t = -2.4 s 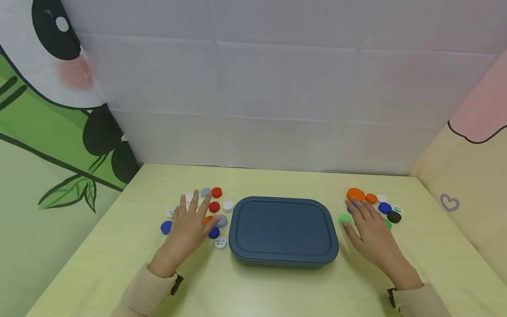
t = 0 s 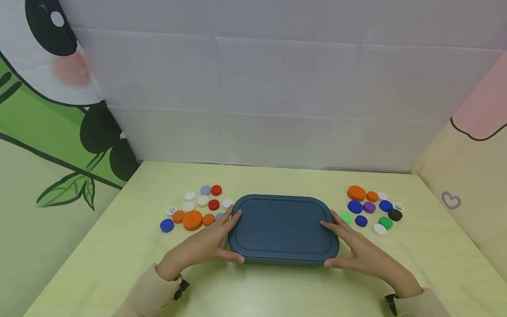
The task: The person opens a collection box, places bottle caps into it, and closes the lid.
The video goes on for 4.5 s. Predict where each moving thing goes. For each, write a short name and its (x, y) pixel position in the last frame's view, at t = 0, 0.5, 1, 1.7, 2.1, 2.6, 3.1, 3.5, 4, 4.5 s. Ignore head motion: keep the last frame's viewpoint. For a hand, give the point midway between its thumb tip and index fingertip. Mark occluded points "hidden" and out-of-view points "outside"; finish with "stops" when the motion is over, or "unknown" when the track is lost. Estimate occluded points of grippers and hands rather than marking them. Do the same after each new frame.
dark blue box lid: (284, 227) (284, 225) (286, 213) (289, 181) (291, 160) (288, 150) (285, 153) (284, 159) (284, 162) (285, 165)
left hand: (236, 233) (236, 230) (237, 220) (241, 179) (238, 159) (239, 155) (238, 157) (238, 166) (239, 173) (240, 173)
right hand: (315, 241) (316, 239) (319, 224) (326, 184) (323, 165) (317, 154) (314, 158) (313, 164) (311, 167) (311, 169)

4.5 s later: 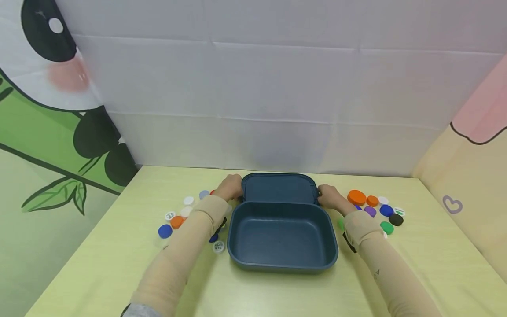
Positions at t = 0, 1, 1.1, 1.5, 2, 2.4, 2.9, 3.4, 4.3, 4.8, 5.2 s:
light green bottle cap: (341, 224) (341, 224) (341, 224) (341, 224) (341, 224) (341, 224) (344, 223) (344, 221) (319, 208) (302, 226) (301, 231)
left hand: (232, 192) (234, 177) (234, 176) (236, 184) (235, 202) (235, 208) stops
right hand: (311, 197) (316, 186) (318, 186) (326, 193) (336, 204) (336, 214) (335, 220) (335, 220) (312, 208) (294, 226) (292, 230)

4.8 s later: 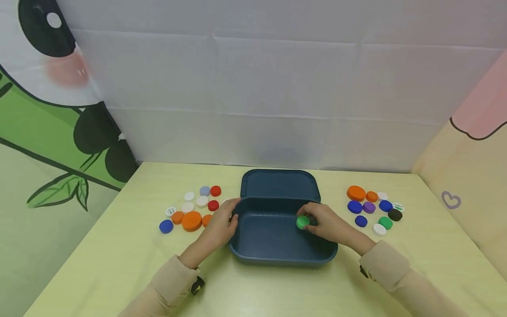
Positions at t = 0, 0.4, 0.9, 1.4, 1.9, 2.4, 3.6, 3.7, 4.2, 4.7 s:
small dark blue bottle cap: (361, 221) (361, 221) (361, 221) (361, 221) (361, 221) (361, 221) (359, 216) (357, 214) (340, 206) (312, 215)
right hand: (294, 221) (293, 226) (292, 225) (306, 203) (336, 201) (350, 212) (348, 215) (346, 213) (329, 207) (302, 216)

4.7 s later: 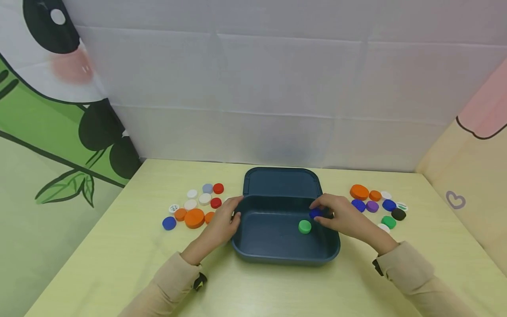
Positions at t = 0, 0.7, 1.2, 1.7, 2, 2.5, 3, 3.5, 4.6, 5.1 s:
small dark blue bottle cap: (316, 214) (310, 239) stops
large blue bottle cap: (358, 205) (358, 205) (358, 205) (358, 205) (358, 205) (358, 205) (358, 205) (357, 206) (357, 200) (340, 196)
right hand: (306, 214) (300, 241) (300, 243) (302, 224) (315, 205) (341, 193) (347, 199) (347, 202) (345, 200) (329, 197)

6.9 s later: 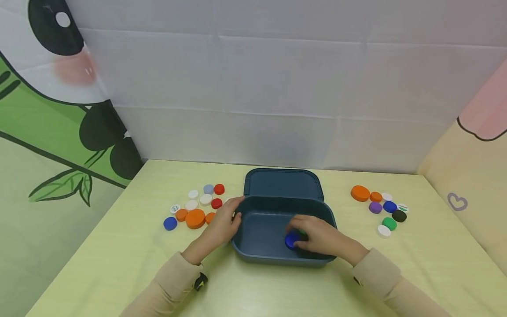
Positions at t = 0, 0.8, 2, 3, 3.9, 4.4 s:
white bottle cap: (384, 231) hidden (382, 230) (378, 222) (322, 214) (299, 219)
right hand: (283, 238) (326, 210) (368, 225) (366, 221) (310, 215) (287, 220)

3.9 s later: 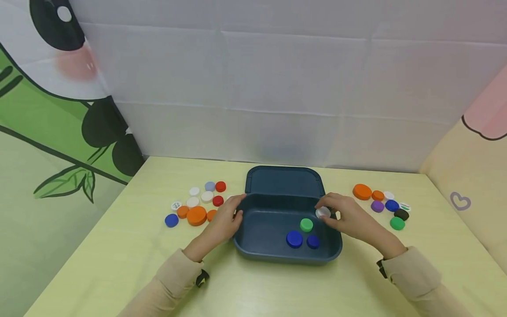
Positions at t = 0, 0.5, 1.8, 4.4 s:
white bottle cap: (323, 212) (300, 217) (294, 222) (294, 222)
purple bottle cap: (377, 206) (377, 206) (377, 206) (366, 193)
right hand: (311, 213) (288, 219) (304, 197) (354, 195)

